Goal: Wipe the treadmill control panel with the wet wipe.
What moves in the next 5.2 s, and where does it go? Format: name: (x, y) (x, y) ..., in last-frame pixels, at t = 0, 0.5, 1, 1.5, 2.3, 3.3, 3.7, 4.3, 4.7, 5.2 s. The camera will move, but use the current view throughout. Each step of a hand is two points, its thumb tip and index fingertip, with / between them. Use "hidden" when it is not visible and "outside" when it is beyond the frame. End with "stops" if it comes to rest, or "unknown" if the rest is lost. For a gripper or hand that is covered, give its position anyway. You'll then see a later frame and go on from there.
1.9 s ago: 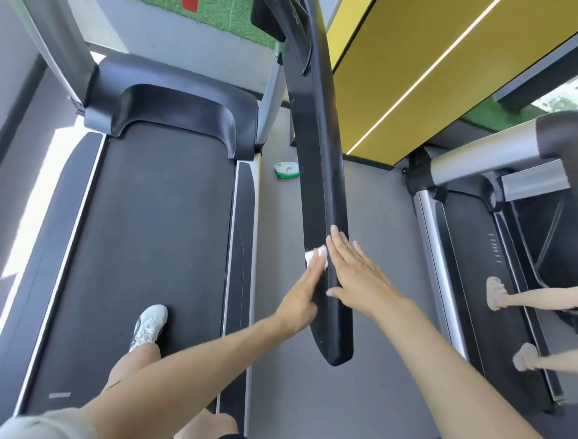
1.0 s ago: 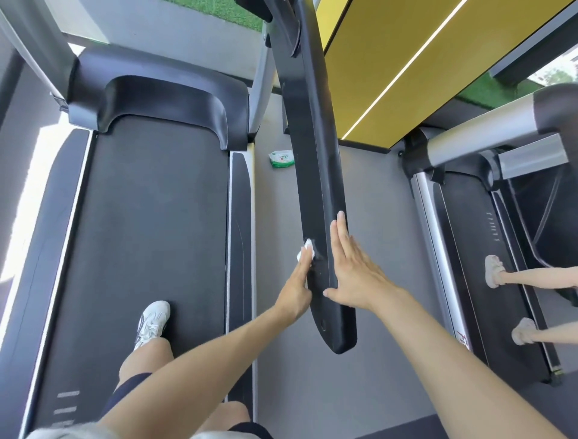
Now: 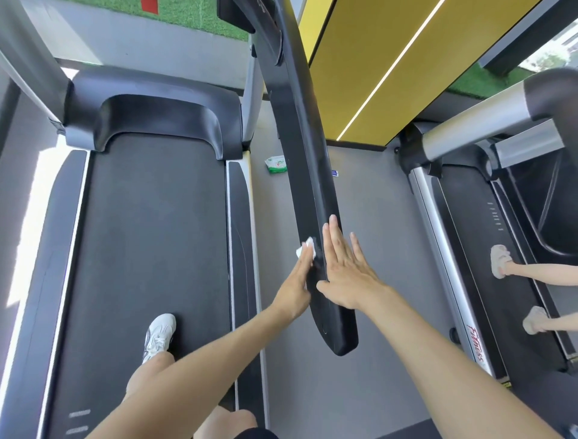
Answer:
white wet wipe: (306, 248) (303, 242) (310, 253) (313, 275) (311, 293) (315, 309) (328, 325) (340, 333) (336, 333) (334, 321)
left hand: (295, 297)/(311, 245) (297, 290)/(309, 237) (300, 305)/(315, 251) (302, 327)/(318, 272) (322, 313)/(321, 291) (322, 327)/(320, 311) (331, 373)/(329, 320) (321, 357)/(343, 327) (334, 350)/(330, 331) (316, 322)/(326, 317)
right hand: (321, 276)/(328, 223) (334, 289)/(340, 242) (334, 291)/(338, 246) (334, 292)/(338, 247) (333, 293)/(337, 249) (371, 326)/(346, 279) (373, 324)/(348, 278) (359, 325)/(351, 323) (341, 335)/(342, 343) (363, 310)/(353, 316)

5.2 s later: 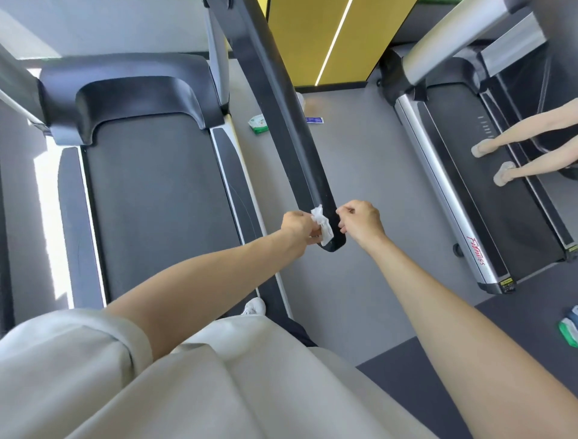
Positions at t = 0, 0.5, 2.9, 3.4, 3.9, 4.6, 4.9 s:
white wet wipe: (322, 224) (313, 197) (241, 11) outside outside outside outside
left hand: (308, 230)/(314, 222) (306, 201)/(309, 193) (232, 21)/(235, 15) unknown
right hand: (344, 211)/(338, 219) (342, 203)/(328, 194) (248, 16)/(254, 20) outside outside outside outside

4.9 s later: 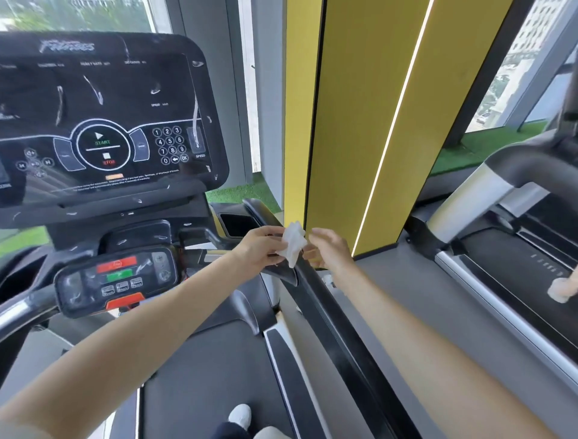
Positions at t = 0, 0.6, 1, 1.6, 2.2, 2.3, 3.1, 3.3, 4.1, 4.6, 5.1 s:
white wet wipe: (293, 243) (266, 216) (264, 215) (268, 222) (270, 215) (271, 216) (270, 197) (265, 195) (268, 200) (264, 211) (269, 220)
left hand: (284, 248)/(288, 237) (253, 213)/(260, 205) (257, 213)/(264, 209) (267, 213)/(269, 213) (273, 208)/(274, 206) (272, 207)/(274, 207) (266, 174)/(267, 174) (263, 174)/(266, 173) (255, 200)/(262, 194) (255, 201)/(259, 200) (272, 219)/(279, 200)
right hand: (308, 237)/(311, 232) (279, 222)/(277, 206) (274, 208)/(273, 209) (275, 219)/(277, 217) (291, 207)/(282, 213) (290, 211)/(282, 213) (281, 208)/(277, 206) (276, 189)/(272, 194) (280, 198)/(279, 191) (276, 194)/(274, 198) (274, 215)/(273, 211)

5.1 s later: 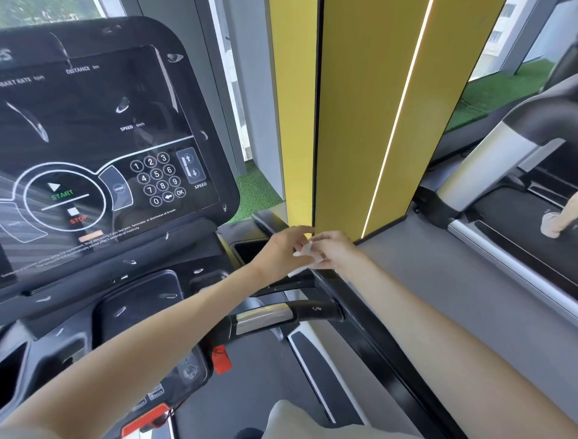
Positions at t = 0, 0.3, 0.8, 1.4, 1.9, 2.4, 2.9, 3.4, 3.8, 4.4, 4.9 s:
white wet wipe: (305, 259) (296, 264) (295, 274) (309, 278) (292, 282) (263, 285) (253, 287) (275, 283) (263, 284) (310, 279) (266, 285)
left hand: (311, 260)/(314, 231) (284, 261)/(300, 252) (270, 292)/(267, 292) (291, 287)/(310, 284) (271, 287)/(283, 285) (245, 292)/(260, 292) (237, 293)/(243, 291) (259, 292)/(272, 291) (241, 291)/(257, 290) (291, 286)/(305, 286) (248, 289)/(249, 289)
right hand: (309, 250)/(307, 245) (321, 259)/(314, 261) (334, 301)/(318, 271) (341, 298)/(325, 257) (341, 295)/(326, 257) (320, 288)/(299, 265) (303, 286)/(284, 269) (307, 288)/(287, 266) (317, 286)/(297, 261) (343, 289)/(332, 265) (309, 276)/(293, 256)

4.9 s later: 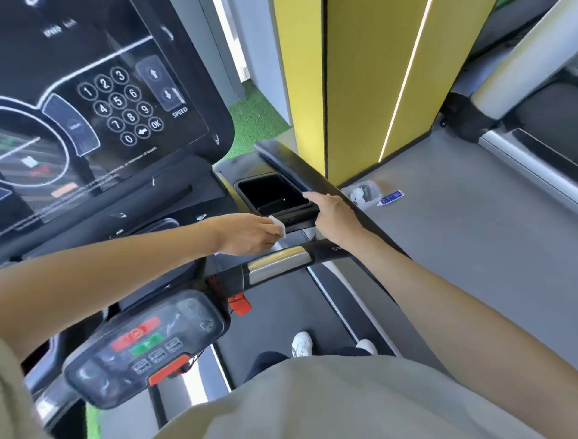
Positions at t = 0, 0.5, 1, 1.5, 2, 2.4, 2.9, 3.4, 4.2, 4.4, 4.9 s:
white wet wipe: (277, 225) (230, 220) (219, 220) (206, 220) (193, 219) (190, 213) (203, 222) (218, 216) (256, 221) (265, 222) (267, 197)
left hand: (258, 231)/(260, 231) (203, 223)/(206, 228) (215, 239)/(216, 242) (192, 240)/(208, 241) (151, 248)/(174, 232) (175, 233)/(201, 210) (174, 250)/(218, 223) (202, 232)/(225, 209) (237, 229)/(258, 216) (245, 222)/(263, 221) (254, 194)/(272, 182)
right hand: (325, 213)/(304, 191) (284, 220)/(261, 211) (280, 217)/(261, 208) (277, 218)/(260, 210) (248, 212)/(235, 201) (248, 219)/(229, 198) (250, 220)/(230, 199) (252, 217)/(254, 202) (292, 212)/(281, 202) (298, 211)/(285, 203) (351, 216)/(331, 207)

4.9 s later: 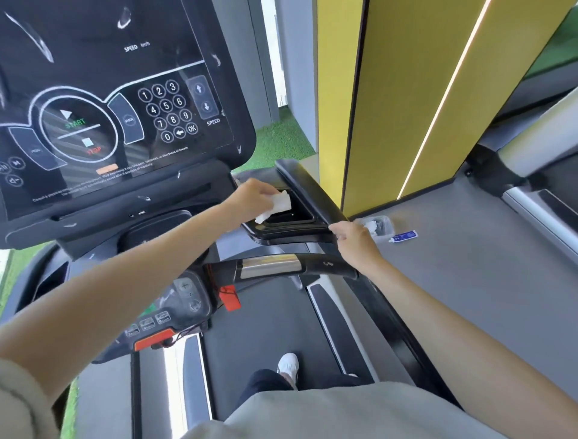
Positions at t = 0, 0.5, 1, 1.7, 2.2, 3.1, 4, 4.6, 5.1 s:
white wet wipe: (275, 205) (318, 266) (331, 265) (332, 262) (344, 266) (353, 270) (315, 270) (336, 279) (349, 284)
left hand: (263, 200)/(281, 193) (298, 256)/(326, 254) (319, 271)/(342, 259) (317, 266)/(334, 249) (329, 287)/(342, 268) (329, 281)/(323, 289) (305, 276)/(317, 274) unknown
right hand: (348, 237)/(332, 226) (364, 270)/(348, 252) (370, 284)/(354, 242) (378, 284)/(364, 237) (381, 285)/(366, 237) (381, 292)/(376, 261) (367, 288)/(350, 257) (362, 311)/(346, 272) (379, 303)/(367, 260)

